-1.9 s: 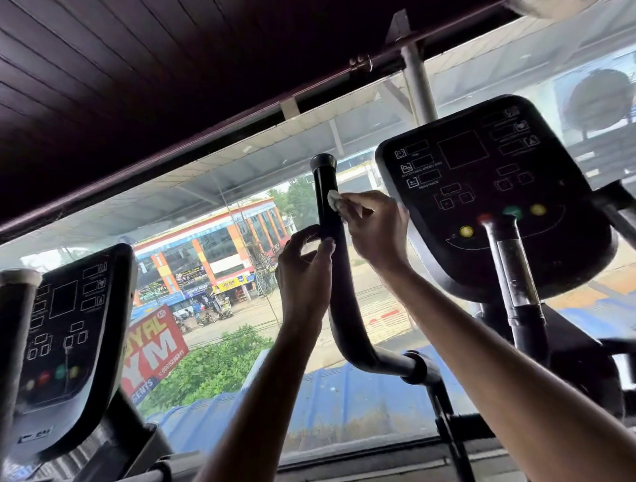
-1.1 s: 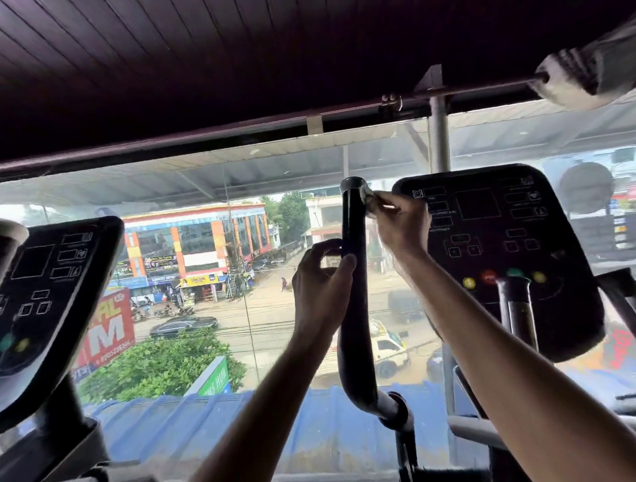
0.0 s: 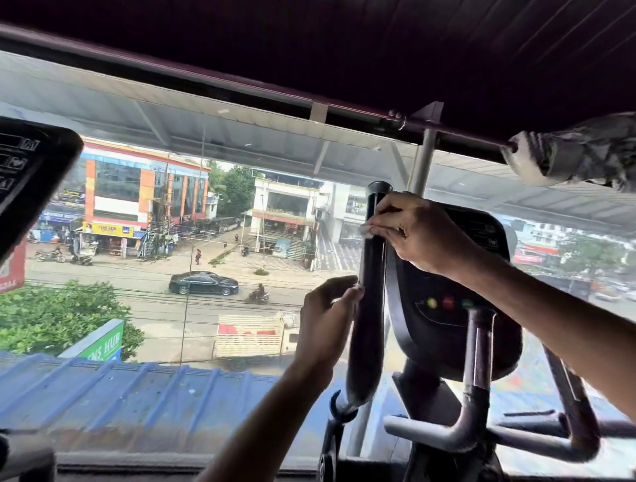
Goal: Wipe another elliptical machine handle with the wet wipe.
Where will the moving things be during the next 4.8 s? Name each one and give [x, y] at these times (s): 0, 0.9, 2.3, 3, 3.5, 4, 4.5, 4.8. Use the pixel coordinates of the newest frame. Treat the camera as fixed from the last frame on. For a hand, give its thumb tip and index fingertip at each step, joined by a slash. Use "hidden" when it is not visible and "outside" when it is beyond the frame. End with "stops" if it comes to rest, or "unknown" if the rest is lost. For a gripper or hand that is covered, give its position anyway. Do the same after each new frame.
white wet wipe: [366, 231] [358, 217] [350, 304] [344, 347] [345, 355] [338, 417] [350, 449] [340, 471]
left hand: [362, 289]/[366, 284] [352, 338]/[358, 369] [343, 366]/[359, 380] [344, 375]/[366, 375] [344, 390]/[360, 364] [333, 415]/[334, 399] [339, 455]/[332, 460] outside/[337, 480]
right hand: [371, 237]/[363, 231] [357, 218]/[357, 213] [352, 311]/[351, 309] [353, 346]/[350, 349] [367, 360]/[347, 357] [347, 416]/[344, 404] [362, 439]/[358, 446] [355, 444]/[352, 448]

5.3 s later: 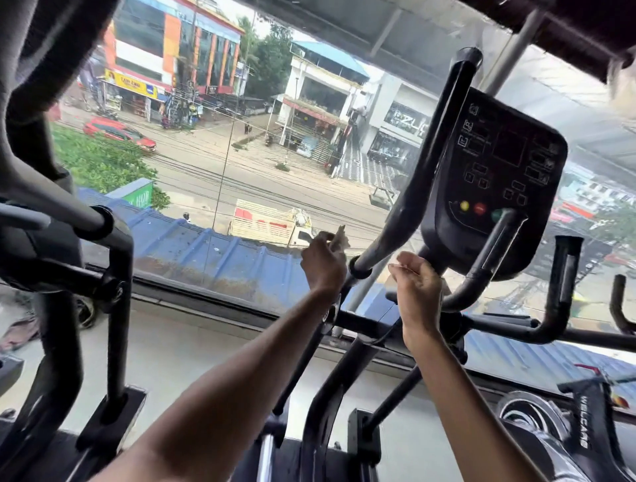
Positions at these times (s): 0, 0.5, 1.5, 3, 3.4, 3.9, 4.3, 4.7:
white wet wipe: [339, 241] [353, 259] [379, 235] [401, 197] [418, 151] [437, 142] [453, 145] [436, 144]
left hand: [338, 248]/[339, 245] [349, 269]/[359, 250] [363, 262]/[369, 236] [380, 232]/[390, 201] [406, 183]/[420, 157] [414, 177]/[435, 149] [429, 150]/[448, 150] [426, 156]/[430, 150]
right hand: [390, 263]/[393, 255] [382, 275]/[387, 262] [385, 258]/[386, 250] [406, 238]/[393, 232] stops

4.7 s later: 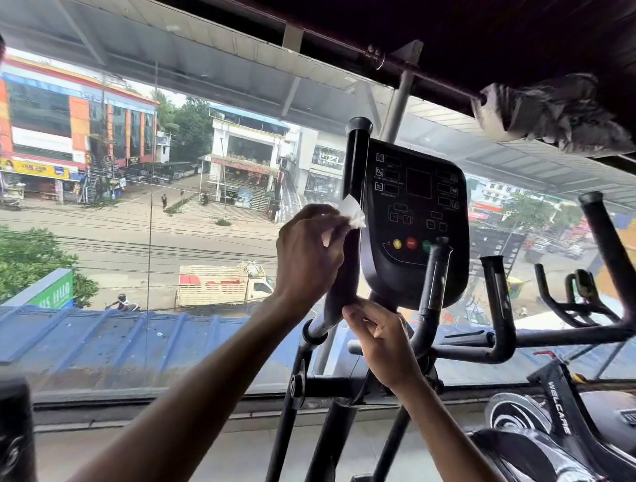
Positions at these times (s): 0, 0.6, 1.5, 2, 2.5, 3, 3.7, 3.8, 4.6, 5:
white wet wipe: [351, 212] [360, 142] [332, 322] [441, 401] [485, 398] [465, 354] [436, 290] [444, 270] [433, 265] [431, 249]
left hand: [344, 225]/[347, 218] [350, 147]/[352, 165] [330, 337]/[332, 329] [443, 387]/[432, 395] [472, 385]/[477, 376] [458, 344]/[455, 343] [423, 303]/[428, 304] [419, 303]/[426, 306] [414, 312]/[432, 308] [415, 311]/[441, 307]
right hand: [346, 310]/[336, 304] [345, 311]/[339, 301] [348, 319]/[342, 305] [430, 398]/[441, 389] [484, 407]/[488, 401] [481, 357]/[486, 355] [444, 293]/[447, 290] [451, 277]/[452, 271] [441, 272]/[439, 267] [436, 253]/[433, 253]

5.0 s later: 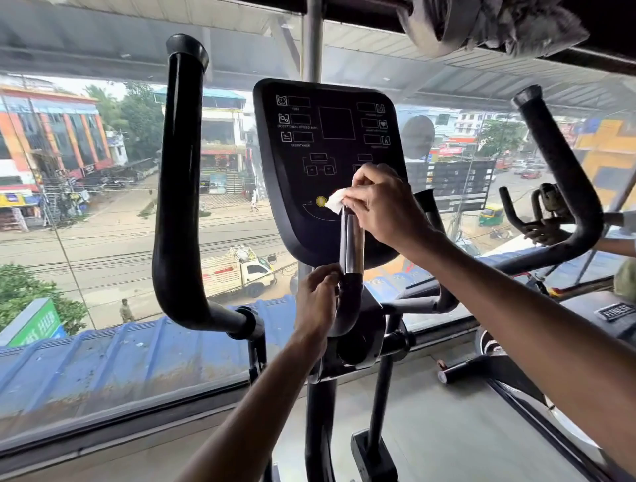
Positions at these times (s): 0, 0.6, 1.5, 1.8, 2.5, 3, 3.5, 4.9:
white wet wipe: [338, 201] [333, 254] [349, 216] [345, 286] [358, 274] [362, 215] [366, 259] [342, 305]
left hand: [334, 279]/[355, 270] [331, 307]/[350, 291] [330, 291]/[346, 282] [330, 290]/[349, 284] [338, 277]/[349, 286] [337, 280]/[351, 286] [338, 281]/[348, 287] [339, 286]/[348, 291]
right hand: [345, 204]/[342, 205] [345, 256]/[346, 265] [363, 228]/[360, 223] [359, 297]/[356, 284] [371, 291]/[371, 282] [373, 227]/[371, 220] [370, 274]/[363, 272] [346, 322]/[346, 310]

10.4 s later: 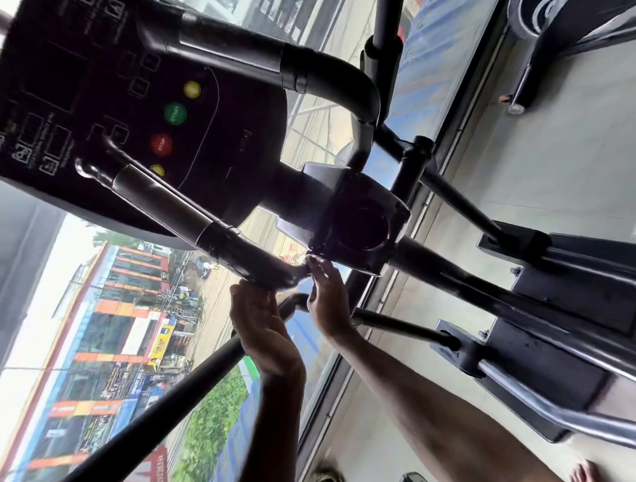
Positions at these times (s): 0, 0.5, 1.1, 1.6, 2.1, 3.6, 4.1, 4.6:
white wet wipe: hidden hidden [290, 258] [299, 260] [258, 206] [138, 152] [88, 184] [151, 216]

